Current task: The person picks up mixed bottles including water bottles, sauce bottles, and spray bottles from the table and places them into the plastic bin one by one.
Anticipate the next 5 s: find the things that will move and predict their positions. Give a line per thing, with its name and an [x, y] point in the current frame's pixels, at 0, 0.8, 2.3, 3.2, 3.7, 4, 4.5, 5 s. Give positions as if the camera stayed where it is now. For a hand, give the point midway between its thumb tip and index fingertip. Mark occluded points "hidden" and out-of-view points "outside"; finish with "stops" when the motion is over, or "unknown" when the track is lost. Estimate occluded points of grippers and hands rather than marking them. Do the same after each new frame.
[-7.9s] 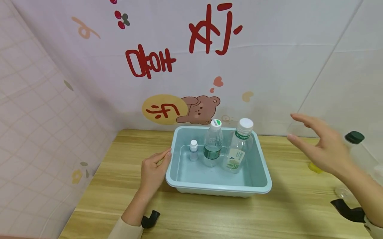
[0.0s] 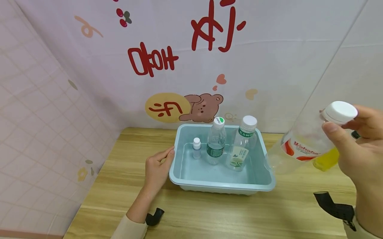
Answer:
clear water bottle with red label: [304, 141] [253, 152] [203, 154] [196, 160] stops
right hand: [330, 115] [271, 129] [204, 143] [197, 147] stops

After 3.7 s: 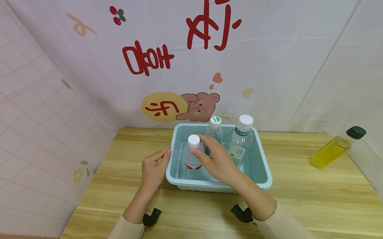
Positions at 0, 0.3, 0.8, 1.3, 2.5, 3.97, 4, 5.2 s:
right hand: [193, 145] [193, 146] [192, 147] [192, 148] [213, 143] [296, 144] [298, 144] [344, 121]

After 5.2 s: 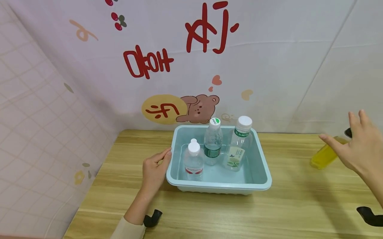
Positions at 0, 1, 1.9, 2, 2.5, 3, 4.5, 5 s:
yellow bottle with dark green cap: [330, 151] [333, 150] [332, 151] [331, 152] [332, 151] [332, 146] [317, 139] hidden
right hand: [342, 121] [354, 130] [354, 135] [355, 135] [354, 133] [353, 128] [337, 114] unknown

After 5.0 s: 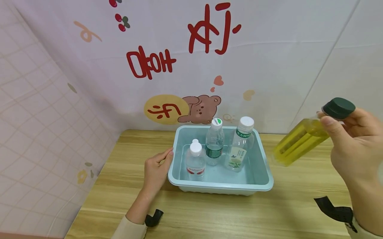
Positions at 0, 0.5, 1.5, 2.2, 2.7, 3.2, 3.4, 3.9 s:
yellow bottle with dark green cap: hidden hidden [242, 156] [231, 161] [227, 165] stops

